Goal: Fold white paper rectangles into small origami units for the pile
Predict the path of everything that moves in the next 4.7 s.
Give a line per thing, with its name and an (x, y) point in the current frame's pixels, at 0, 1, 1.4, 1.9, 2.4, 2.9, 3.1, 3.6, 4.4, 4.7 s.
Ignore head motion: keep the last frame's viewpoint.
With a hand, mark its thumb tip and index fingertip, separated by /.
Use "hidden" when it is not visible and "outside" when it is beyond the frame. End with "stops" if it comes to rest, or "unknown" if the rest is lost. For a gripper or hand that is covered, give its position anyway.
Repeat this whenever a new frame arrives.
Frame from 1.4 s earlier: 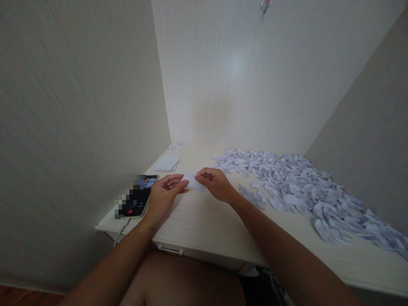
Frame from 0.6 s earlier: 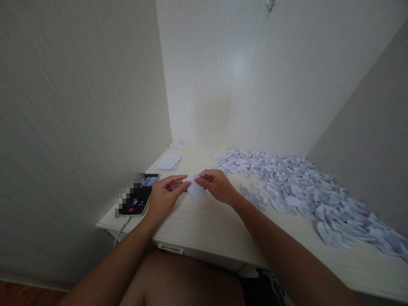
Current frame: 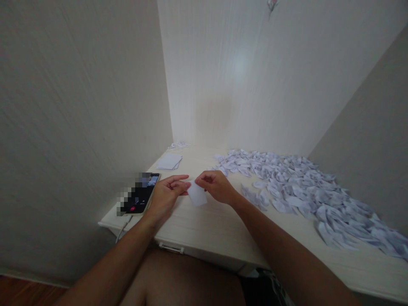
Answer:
small white origami paper: (197, 192) (200, 185) (201, 182) (202, 183) (202, 186) (200, 184) (196, 179) (193, 174) (191, 178) (191, 179)
left hand: (192, 183)/(189, 176) (199, 189)/(193, 176) (199, 192)/(195, 177) (197, 197)/(196, 178) (194, 191)/(200, 186) (192, 191)/(198, 188) (190, 187)/(193, 185) (188, 183)/(188, 181) (187, 179)/(183, 172) (188, 178)/(183, 173)
right hand: (196, 180)/(197, 186) (202, 173)/(203, 178) (203, 170)/(204, 176) (203, 171)/(205, 177) (202, 174)/(205, 180) (201, 175)/(202, 179) (204, 175)/(200, 168) (197, 180)/(199, 183) (193, 178)/(199, 180) (193, 177)/(201, 178)

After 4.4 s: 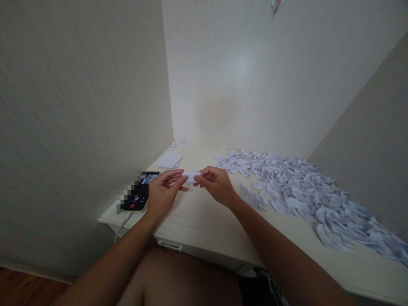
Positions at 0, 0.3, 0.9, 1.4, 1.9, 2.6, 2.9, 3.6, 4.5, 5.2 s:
left hand: (188, 177)/(184, 171) (188, 176)/(183, 172) (188, 177)/(185, 171) (189, 178)/(185, 173) (190, 179)/(186, 175) (192, 181)/(188, 175) (191, 180)/(186, 173) (198, 184)/(190, 173) (188, 176)/(183, 170) (190, 180)/(188, 172)
right hand: (193, 176)/(199, 179) (193, 176)/(201, 177) (194, 177)/(193, 172) (193, 178)/(192, 172) (193, 178)/(193, 175) (197, 178)/(196, 183) (197, 177)/(196, 182) (198, 177)/(197, 182) (193, 179)/(191, 181) (190, 185)/(191, 175)

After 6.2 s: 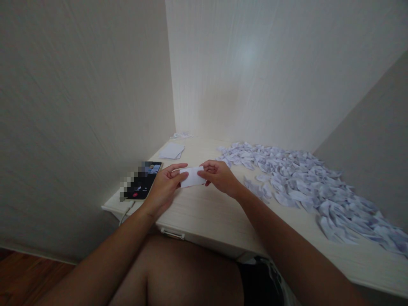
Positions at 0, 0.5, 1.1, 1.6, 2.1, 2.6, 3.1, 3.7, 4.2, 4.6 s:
small white origami paper: (193, 176) (192, 188) (191, 193) (192, 192) (191, 192) (192, 193) (192, 192) (189, 193) (195, 191) (196, 196)
left hand: (191, 172)/(188, 164) (190, 181)/(191, 181) (187, 186)/(193, 186) (185, 191)/(192, 190) (186, 190)/(194, 189) (188, 191)/(195, 190) (187, 190)/(195, 190) (179, 203)/(188, 194) (191, 205)/(196, 194) (191, 207)/(196, 196)
right hand: (197, 173)/(199, 171) (198, 189)/(194, 184) (195, 191)/(194, 189) (196, 191)/(192, 187) (195, 190)/(191, 187) (196, 190)/(192, 188) (196, 190)/(192, 188) (196, 190)/(193, 189) (196, 189)/(192, 181) (197, 192)/(193, 180)

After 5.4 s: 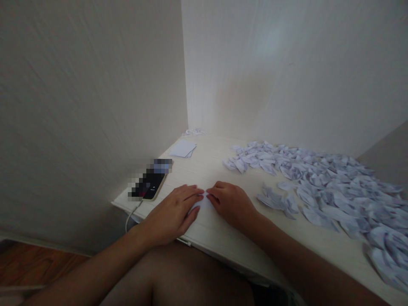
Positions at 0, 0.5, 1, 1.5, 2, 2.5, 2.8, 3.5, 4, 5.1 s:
small white origami paper: (204, 203) (203, 203) (202, 203) (202, 201) (200, 202) (203, 201) (204, 207) (202, 205) (226, 199) (226, 199)
left hand: (197, 209)/(206, 196) (196, 208)/(206, 197) (196, 210)/(209, 198) (197, 210)/(209, 199) (198, 211)/(206, 200) (198, 210)/(206, 200) (198, 210)/(205, 203) (212, 200)/(207, 194) (232, 210)/(224, 202) (231, 210)/(225, 203)
right hand: (211, 195)/(209, 198) (210, 199)/(206, 202) (208, 199)/(204, 202) (206, 201)/(203, 202) (206, 203)/(201, 206) (212, 212)/(204, 198) (212, 227)/(208, 208) (215, 223)/(216, 203) (235, 195)/(232, 190) (234, 202)/(230, 201)

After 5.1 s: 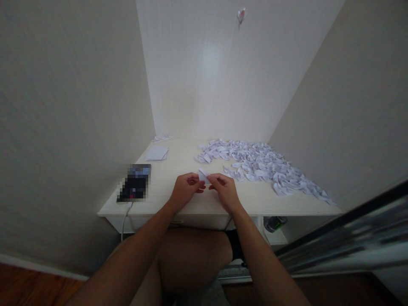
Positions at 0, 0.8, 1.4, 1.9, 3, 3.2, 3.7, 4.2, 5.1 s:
left hand: (208, 181)/(203, 181) (207, 177)/(204, 181) (206, 179)/(202, 178) (205, 180)/(196, 174) (205, 180)/(203, 179) (205, 179)/(204, 180) (205, 183)/(202, 180) (200, 178)/(198, 176) (200, 191)/(201, 181)

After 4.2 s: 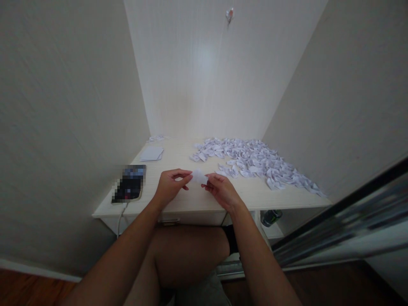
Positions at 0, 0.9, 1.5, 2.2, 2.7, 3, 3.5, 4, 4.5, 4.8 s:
small white origami paper: (200, 178) (200, 180) (196, 178) (199, 175) (199, 177) (198, 178) (199, 177) (196, 181) (192, 190) (192, 189)
left hand: (194, 176)/(193, 173) (195, 188)/(195, 178) (190, 179)/(190, 178) (196, 178)/(194, 178) (195, 178)/(191, 178) (195, 179)/(190, 178) (196, 179)/(193, 178) (190, 179)/(190, 179) (186, 189)/(187, 187) (187, 188)/(190, 184)
right hand: (207, 176)/(205, 179) (207, 179)/(208, 177) (200, 184)/(200, 177) (204, 177)/(205, 179) (203, 177)/(208, 177) (202, 179)/(205, 178) (203, 177)/(204, 180) (200, 181)/(198, 182) (199, 187)/(195, 185) (198, 188)/(195, 184)

